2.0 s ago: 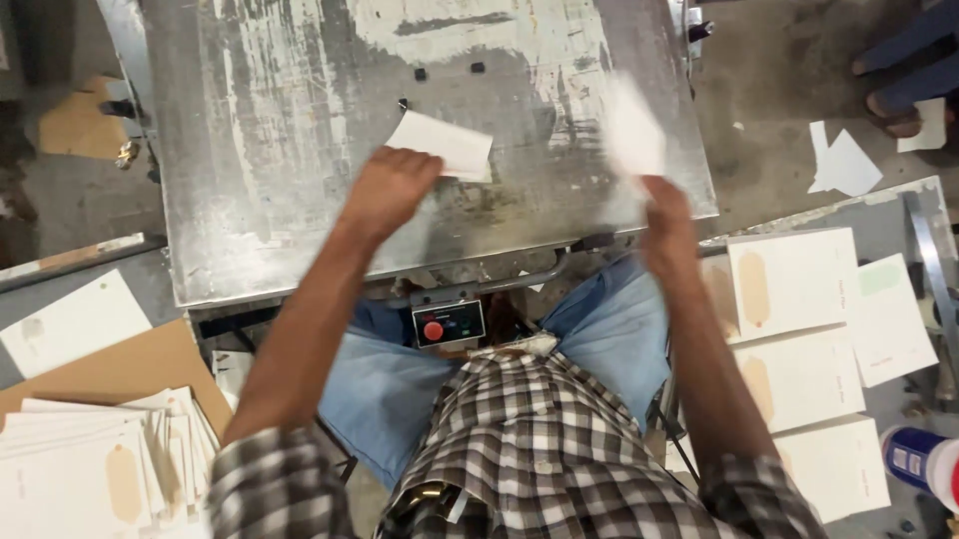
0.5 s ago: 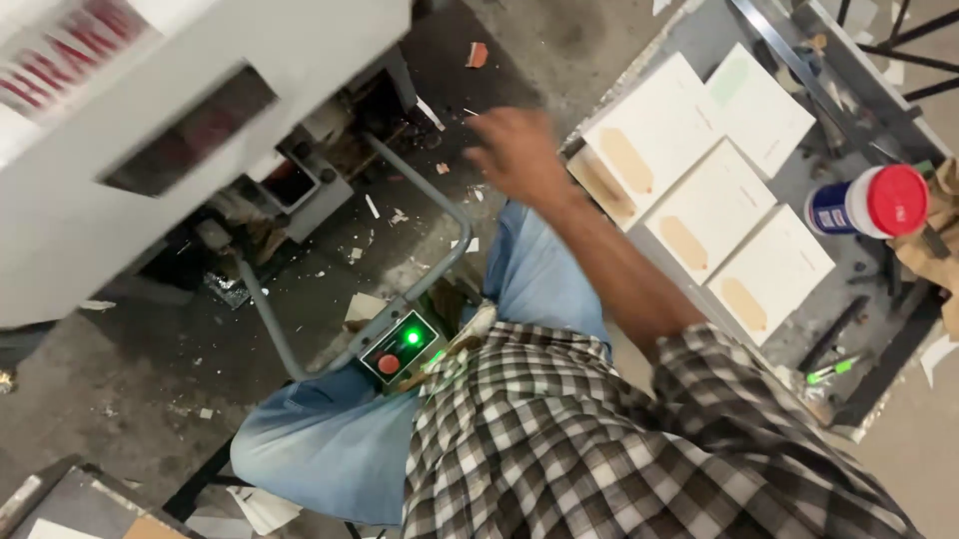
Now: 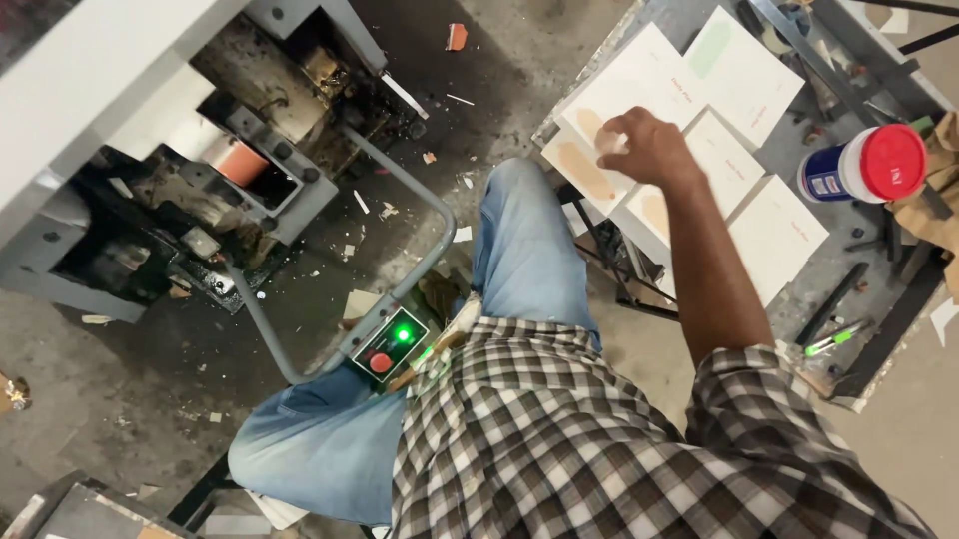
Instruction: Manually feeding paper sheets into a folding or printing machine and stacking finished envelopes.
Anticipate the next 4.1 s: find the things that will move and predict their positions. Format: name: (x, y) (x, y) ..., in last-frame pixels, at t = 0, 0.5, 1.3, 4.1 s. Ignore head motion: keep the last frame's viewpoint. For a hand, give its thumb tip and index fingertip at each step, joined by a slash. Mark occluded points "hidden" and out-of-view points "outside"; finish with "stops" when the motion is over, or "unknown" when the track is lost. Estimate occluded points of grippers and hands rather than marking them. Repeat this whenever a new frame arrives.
white card with tan patch: (637, 96) (633, 102) (604, 112) hidden
right hand: (604, 161)/(614, 129) (612, 166)/(619, 131) (637, 100)/(631, 88) (605, 156)/(608, 122)

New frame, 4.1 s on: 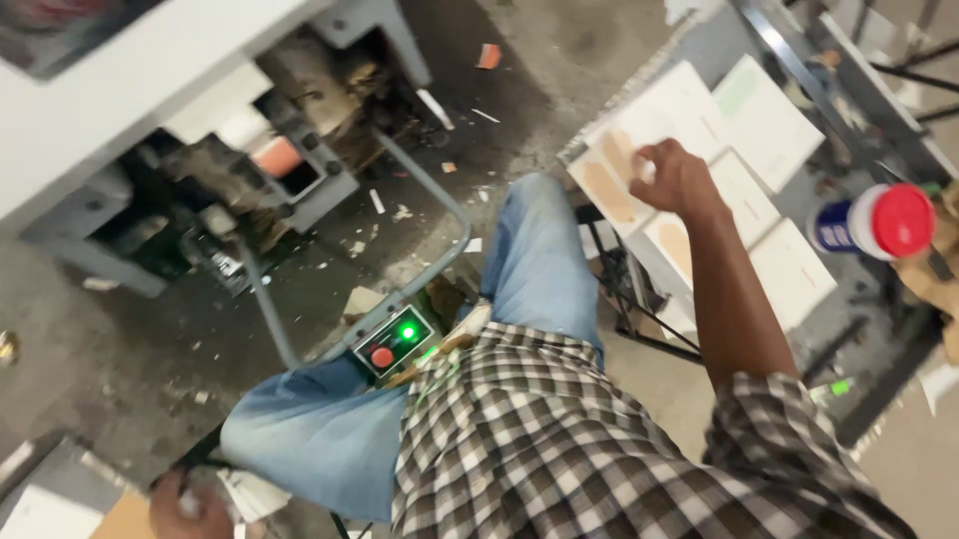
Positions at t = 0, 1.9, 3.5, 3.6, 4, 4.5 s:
white card with tan patch: (664, 127) (263, 174) hidden hidden hidden (249, 171)
white card with tan patch: hidden (646, 158) (678, 131) (671, 126) (675, 135) (645, 145)
left hand: (216, 514)/(211, 495) outside unknown
right hand: (636, 188)/(642, 156) (345, 204)/(314, 187) (646, 192)/(656, 155) (647, 190)/(654, 158) (668, 179)/(658, 164) (689, 148)/(688, 136)

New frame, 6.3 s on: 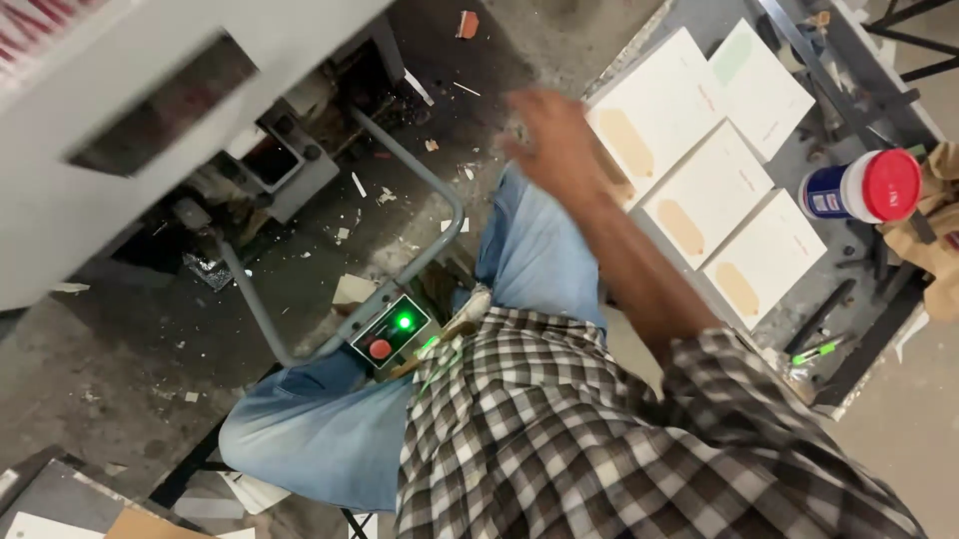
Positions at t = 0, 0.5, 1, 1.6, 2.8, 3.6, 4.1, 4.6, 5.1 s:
white card with tan patch: hidden hidden hidden (159, 131) outside hidden hidden hidden outside
white card with tan patch: (658, 111) (653, 94) (652, 100) (622, 123) (195, 176) hidden hidden hidden hidden
right hand: (502, 143)/(509, 99) (613, 164)/(629, 125) (621, 170)/(635, 129) (656, 126)/(646, 112) (300, 187)/(267, 186) (279, 133)/(255, 86) (600, 164)/(624, 122) (618, 161)/(626, 123) (624, 145)/(612, 130)

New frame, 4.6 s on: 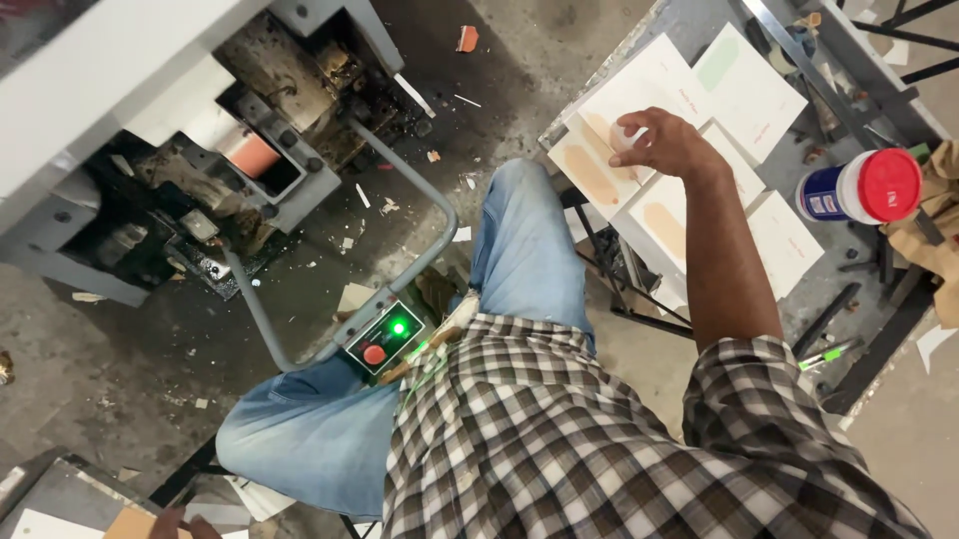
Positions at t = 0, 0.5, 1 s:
white card with tan patch: (644, 105) (626, 99) (608, 70)
left hand: (196, 502)/(177, 496) (201, 245)/(187, 230) (264, 226)/(260, 212)
right hand: (615, 164)/(624, 125) (621, 148)/(609, 132) (619, 111)/(602, 90)

